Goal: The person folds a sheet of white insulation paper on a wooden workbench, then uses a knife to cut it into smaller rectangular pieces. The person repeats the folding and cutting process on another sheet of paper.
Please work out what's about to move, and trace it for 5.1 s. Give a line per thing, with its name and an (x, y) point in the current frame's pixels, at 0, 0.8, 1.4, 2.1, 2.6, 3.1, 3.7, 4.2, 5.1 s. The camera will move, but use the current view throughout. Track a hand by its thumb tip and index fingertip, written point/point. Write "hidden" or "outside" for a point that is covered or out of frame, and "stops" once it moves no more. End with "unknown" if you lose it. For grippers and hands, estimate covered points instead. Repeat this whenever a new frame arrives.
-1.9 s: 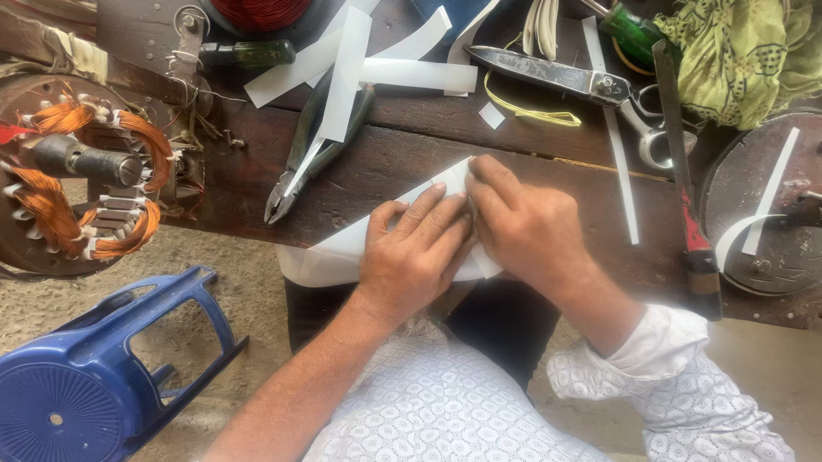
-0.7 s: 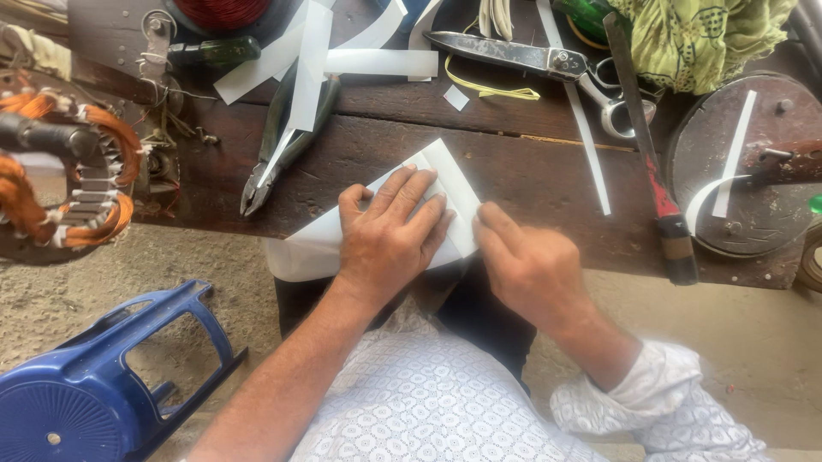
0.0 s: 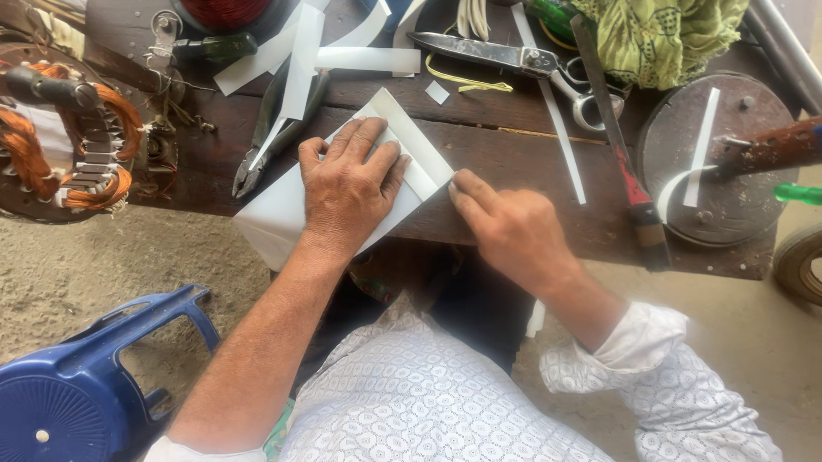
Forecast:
white insulation paper sheet: (334, 182) (331, 201) (310, 204) (307, 198) (310, 204) (307, 200) (309, 204) (305, 207) (364, 212)
hacksaw-blade knife with red-taped handle: (622, 154) (584, 49) (552, 158) (514, 124) (495, 88) (532, 133) (577, 139) (623, 178) (623, 178)
left hand: (402, 160)/(392, 155) (394, 182)/(410, 151) (368, 199)/(373, 182) (364, 198)/(379, 176) (369, 195)/(380, 176) (369, 193)/(369, 169) (364, 201)/(395, 156) (358, 193)/(379, 175) (324, 162)/(330, 143)
right hand: (477, 205)/(461, 197) (572, 96)/(603, 68) (442, 164)/(444, 152) (397, 146)/(393, 139) (374, 109)/(374, 103) (455, 209)/(426, 204) (501, 187)/(480, 170) (441, 182)/(426, 168) (430, 216)/(420, 181)

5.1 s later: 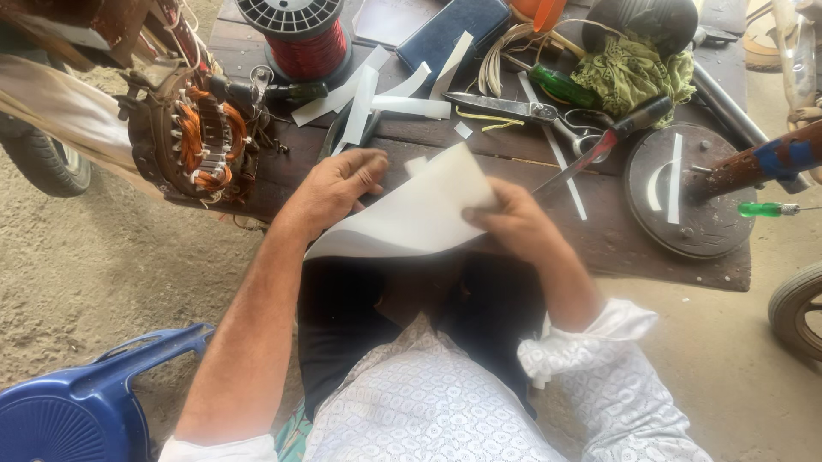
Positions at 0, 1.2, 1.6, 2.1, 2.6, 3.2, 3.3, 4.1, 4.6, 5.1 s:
white insulation paper sheet: (408, 212) (400, 217) (350, 207) (352, 197) (354, 193) (366, 186) (370, 188) stops
left hand: (383, 163)/(381, 160) (442, 227)/(432, 190) (407, 178)/(421, 144) (429, 203)/(424, 178) (425, 193)/(434, 171) (443, 194)/(452, 167) (449, 194)/(457, 168) (445, 196)/(457, 174) stops
right hand: (464, 213)/(455, 187) (507, 199)/(525, 203) (438, 230)/(436, 195) (437, 203)/(436, 179) (455, 189)/(441, 162) (473, 182)/(458, 150) (477, 181)/(462, 150) (480, 186)/(458, 157) stops

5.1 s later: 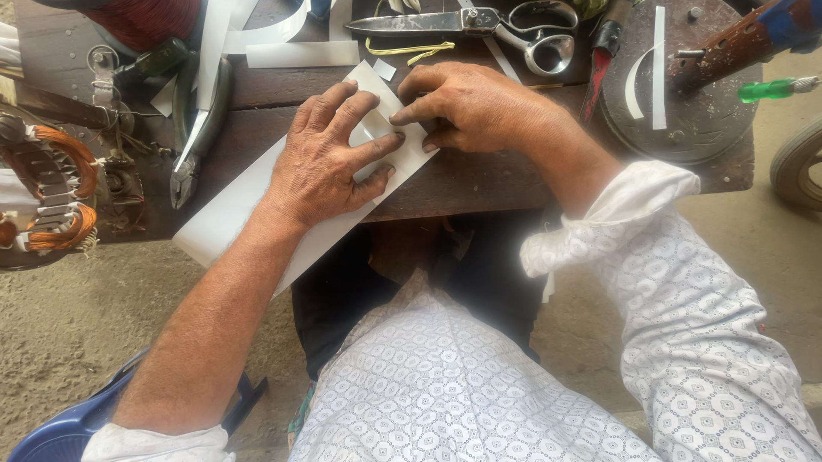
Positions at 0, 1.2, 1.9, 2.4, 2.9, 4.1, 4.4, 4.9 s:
hacksaw-blade knife with red-taped handle: (597, 77) (597, 77) (597, 77) (597, 77) (597, 77) (597, 77) (597, 77) (556, 57)
left hand: (388, 173)/(396, 146) (391, 181)/(399, 152) (392, 179)/(399, 152) (393, 183)/(398, 154) (391, 179)/(397, 155) (382, 162)/(410, 133) (368, 160)/(428, 106) (384, 160)/(398, 145)
right hand: (430, 151)/(392, 124) (430, 152)/(397, 125) (430, 150)/(399, 123) (431, 151)/(399, 123) (430, 151)/(399, 124) (478, 96)/(464, 96) (562, 201)/(532, 195) (468, 136)/(445, 131)

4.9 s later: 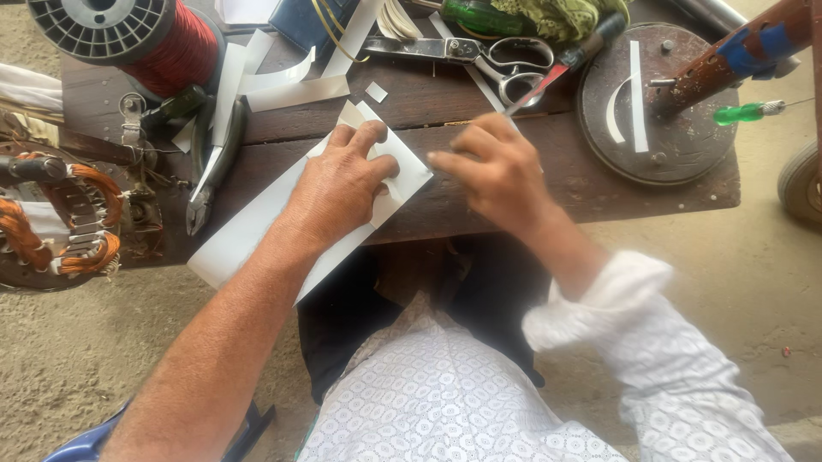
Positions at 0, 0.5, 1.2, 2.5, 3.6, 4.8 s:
white insulation paper sheet: (311, 205) (311, 208) (307, 202) (314, 201) (304, 213) (357, 264)
hacksaw-blade knife with red-taped handle: (533, 92) (536, 110) (515, 94) (483, 64) stops
left hand: (379, 190)/(392, 176) (370, 187)/(394, 177) (364, 190)/(388, 175) (378, 188)/(394, 164) (365, 185)/(392, 162) (279, 264)/(266, 205)
right hand: (455, 166)/(433, 162) (472, 190)/(440, 174) (414, 146)/(419, 136) (468, 131)/(477, 112) (462, 155)/(459, 145) (437, 242)/(427, 237)

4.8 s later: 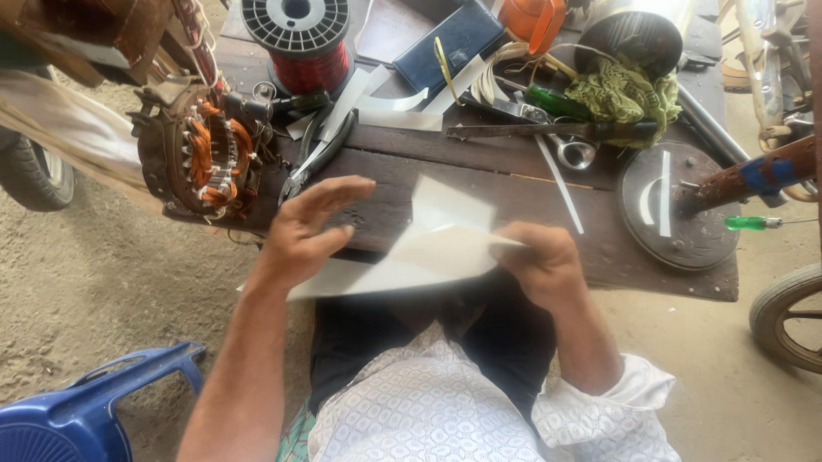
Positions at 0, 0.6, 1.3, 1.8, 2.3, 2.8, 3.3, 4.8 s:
white insulation paper sheet: (417, 254) (414, 279) (477, 216) (518, 214) (412, 208) (413, 204) (411, 221) (418, 216)
left hand: (358, 233)/(366, 178) (446, 233)/(448, 219) (435, 266)/(469, 230) (409, 236)/(423, 212) (396, 164)/(403, 151) (416, 220)/(407, 190) (403, 236)/(396, 211) (437, 248)/(428, 241)
right hand: (496, 252)/(487, 245) (471, 265)/(470, 240) (577, 212)/(587, 214) (619, 203)/(637, 190) (464, 227)/(461, 206) (448, 273)/(449, 199) (461, 191)/(462, 167) (487, 201)/(492, 179)

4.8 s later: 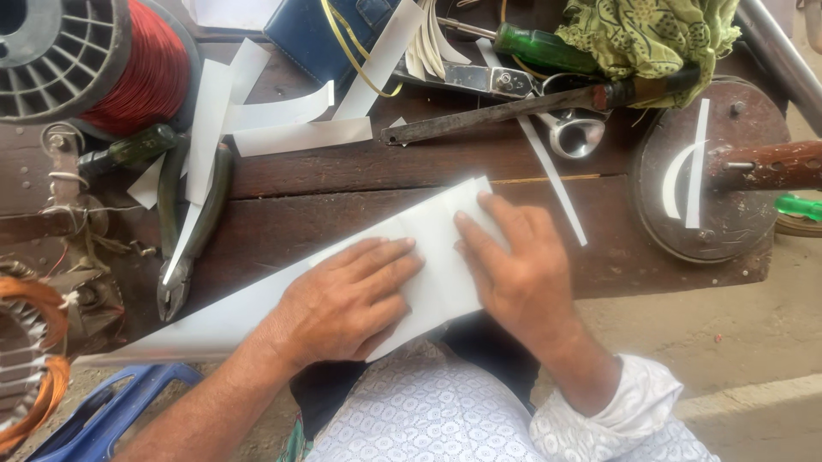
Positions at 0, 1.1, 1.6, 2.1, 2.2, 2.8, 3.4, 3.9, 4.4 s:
white insulation paper sheet: (366, 280) (349, 294) (352, 296) (343, 304) stops
left hand: (399, 312)/(387, 307) (370, 352)/(418, 320) (358, 341)/(404, 319) (356, 353)/(401, 333) (356, 356)/(400, 334) (356, 358)/(380, 342) (353, 357)/(377, 342) (353, 357)/(378, 341) (355, 351)/(376, 337)
right hand: (457, 243)/(460, 214) (445, 258)/(449, 225) (435, 267)/(446, 236) (437, 270)/(446, 238) (440, 271)/(449, 240) (444, 277)/(454, 245) (442, 271)/(454, 241) (444, 270)/(459, 237) (443, 268)/(466, 228)

